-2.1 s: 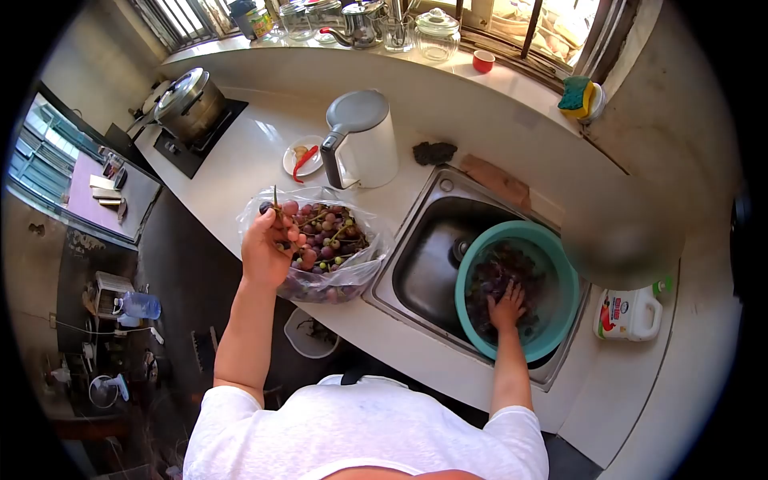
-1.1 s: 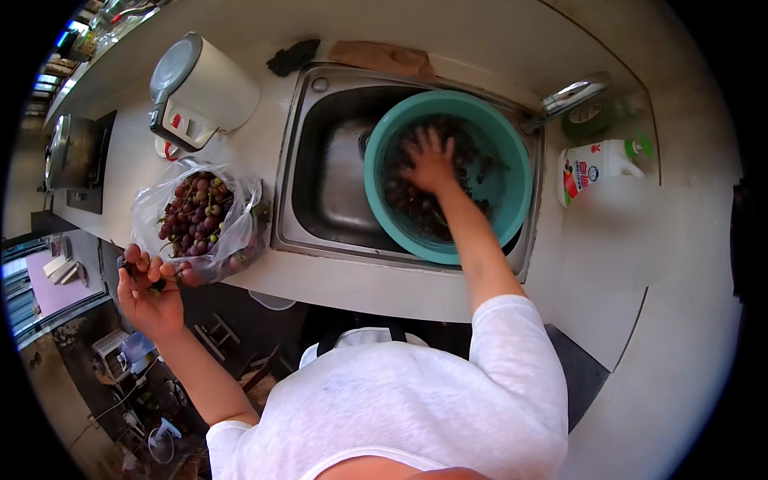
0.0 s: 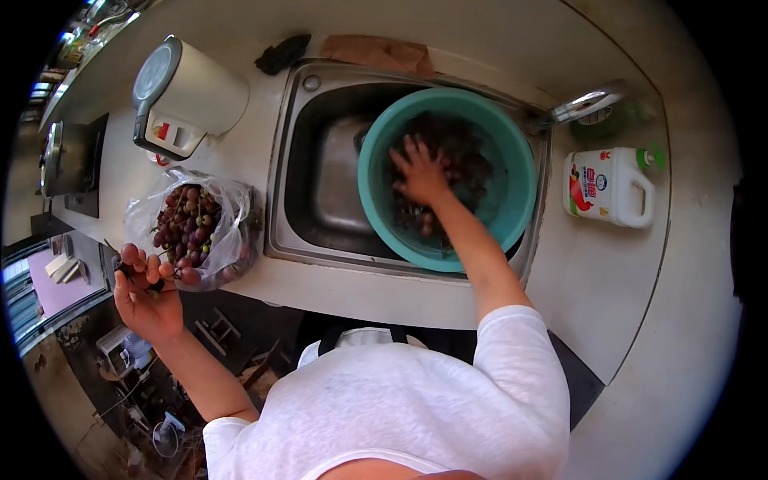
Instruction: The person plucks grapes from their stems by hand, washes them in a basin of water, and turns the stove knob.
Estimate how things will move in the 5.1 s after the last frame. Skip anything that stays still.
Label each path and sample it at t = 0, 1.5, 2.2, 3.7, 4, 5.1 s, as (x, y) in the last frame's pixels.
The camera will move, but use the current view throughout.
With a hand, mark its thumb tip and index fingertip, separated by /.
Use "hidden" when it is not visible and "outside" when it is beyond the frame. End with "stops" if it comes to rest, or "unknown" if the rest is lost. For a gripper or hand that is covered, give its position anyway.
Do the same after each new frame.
small sprig of grapes: (146, 268) (141, 270) (119, 292) (120, 254) (103, 273) (110, 263)
pile of loose grapes: (437, 175) (433, 186) (393, 205) stops
left hand: (119, 275)/(130, 253) (117, 275)/(127, 258) (97, 294)/(100, 284) (101, 269)/(103, 256) (94, 268)/(99, 266) (100, 260)/(101, 251)
right hand: (397, 187)/(393, 152) (406, 175)/(407, 145) (461, 179)/(468, 162) (144, 244)/(148, 243) (164, 208)/(160, 210) (170, 213)/(166, 217)

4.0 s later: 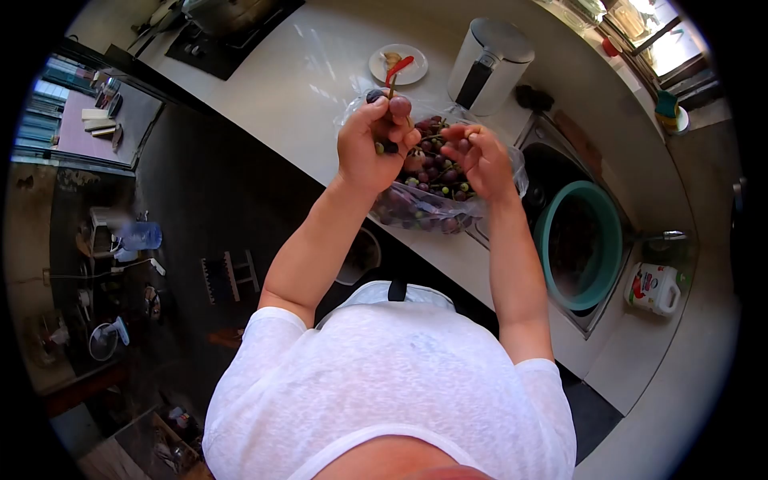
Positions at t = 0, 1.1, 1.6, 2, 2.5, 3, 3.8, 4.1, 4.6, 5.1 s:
small sprig of grapes: (392, 118) (409, 119) (423, 123) (422, 123) (424, 130) (434, 135) (428, 127) stops
left hand: (381, 101)/(393, 107) (402, 103)/(406, 99) (417, 109)/(426, 103) (402, 102)/(431, 101) (416, 114)/(426, 106) (424, 120)/(432, 109) (416, 110)/(426, 100) (414, 108)/(423, 98) (422, 115)/(425, 111) (430, 121)/(435, 109)
right hand: (473, 133)/(465, 131) (473, 141)/(463, 140) (429, 154)/(428, 149) (438, 156)/(434, 151) (444, 161)/(441, 157) (440, 161)/(431, 141) (448, 153)/(438, 141) (448, 161)/(439, 151) (430, 165)/(429, 161) (478, 149)/(468, 140)

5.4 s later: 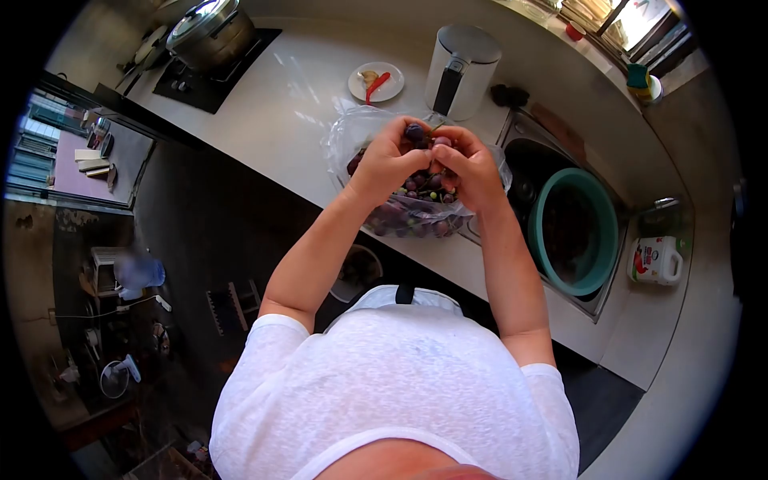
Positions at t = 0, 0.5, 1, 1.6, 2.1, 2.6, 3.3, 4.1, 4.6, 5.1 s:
small sprig of grapes: (424, 142) (419, 140) (425, 145) (432, 154) (428, 163) (436, 176) (428, 189) (424, 174) (442, 163) (460, 160)
left hand: (431, 152)/(430, 131) (427, 152)/(423, 134) (427, 152)/(424, 143) (436, 159)/(434, 152) (437, 175)/(433, 171) (433, 186)/(429, 172) (415, 203)/(412, 189) (423, 183)/(421, 181) (443, 171)/(437, 173) (456, 167)/(452, 170)
right hand: (440, 148)/(436, 135) (437, 147)/(433, 142) (441, 150)/(440, 144) (450, 162)/(447, 155) (438, 175)/(443, 164) (444, 179)/(445, 174) (430, 198)/(430, 190) (433, 180)/(427, 169) (451, 168)/(450, 162) (468, 166)/(469, 160)

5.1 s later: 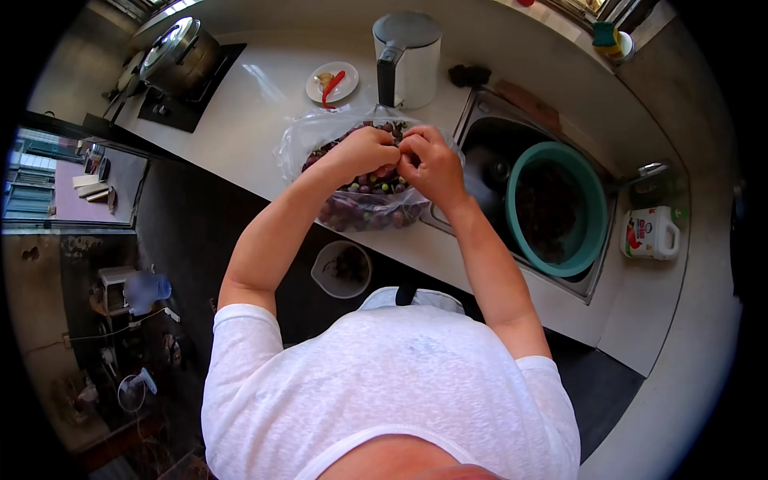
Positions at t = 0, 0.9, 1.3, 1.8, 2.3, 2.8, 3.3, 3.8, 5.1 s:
small sprig of grapes: (398, 150) (344, 153) (332, 198) (269, 260) hidden hidden hidden hidden hidden
bunch of red grapes with long stem: hidden hidden (395, 159) (395, 159) (395, 159) (365, 148) (320, 139) (300, 136) (308, 134)
left hand: (394, 158)/(394, 161) (325, 141)/(355, 126) (302, 182)/(341, 135) (257, 254)/(271, 240) (288, 249)/(289, 237) (271, 227)/(278, 215) (254, 178)/(265, 160) (242, 122)/(305, 105) (284, 106)/(308, 102)
right hand: (406, 155)/(406, 149) (545, 180)/(540, 177) (564, 217)/(559, 221) (538, 178)/(530, 167) (400, 149)/(396, 144) (379, 132)/(380, 129) (323, 89)/(331, 85) (287, 14)/(293, 40) (323, 168)/(324, 143)

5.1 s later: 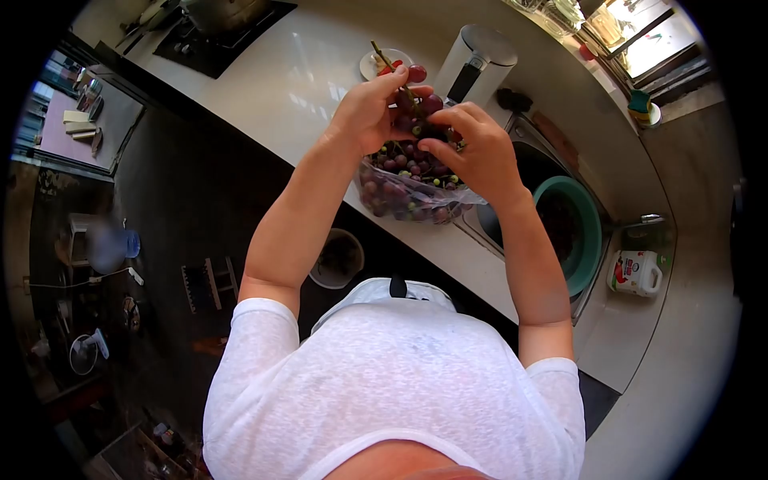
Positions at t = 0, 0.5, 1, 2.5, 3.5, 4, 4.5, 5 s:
bunch of red grapes with long stem: (412, 106) (412, 113) (408, 122) (405, 125) (403, 134) (396, 133) (398, 135) (340, 126)
left hand: (400, 69)/(419, 75) (389, 83)/(409, 85) (372, 88)/(395, 86) (364, 89)/(387, 85) (359, 96)/(386, 87) (352, 98)/(375, 92) (354, 100)/(380, 93) (290, 101)/(308, 90)
right hand: (430, 144)/(440, 121) (441, 136)/(440, 123) (515, 117)/(519, 103) (435, 150)/(443, 153) (427, 154)/(441, 148) (473, 157)/(466, 138) (421, 161)/(433, 159) (406, 180)/(407, 176)

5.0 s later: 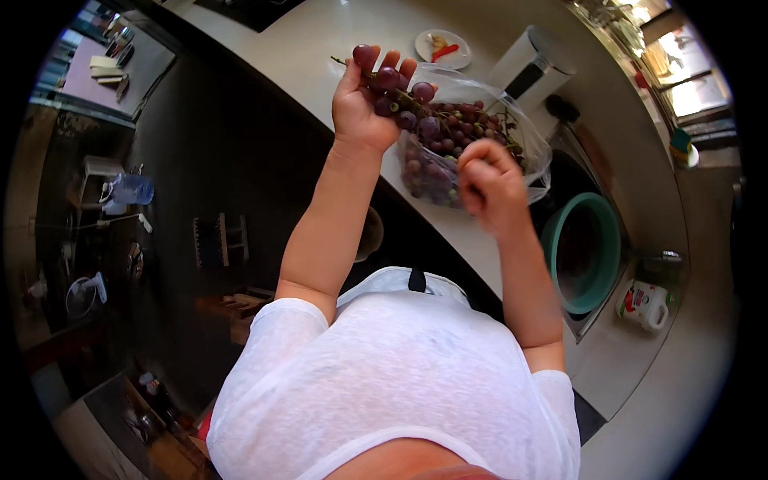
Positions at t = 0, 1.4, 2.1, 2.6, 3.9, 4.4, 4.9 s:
bunch of red grapes with long stem: (400, 96) (478, 160) (556, 227) (573, 247) (633, 280) stops
left hand: (351, 60)/(373, 52) (493, 135)/(499, 135) (571, 205)/(578, 208) (589, 235)/(590, 241) (636, 300)/(640, 274) (630, 296)/(648, 277) (622, 273)/(638, 269)
right hand: (466, 166)/(466, 162) (525, 127)/(526, 122) (585, 237)/(592, 226) (603, 242)/(607, 239) (650, 288)/(655, 284) (647, 289)/(656, 288) (645, 298)/(655, 297)

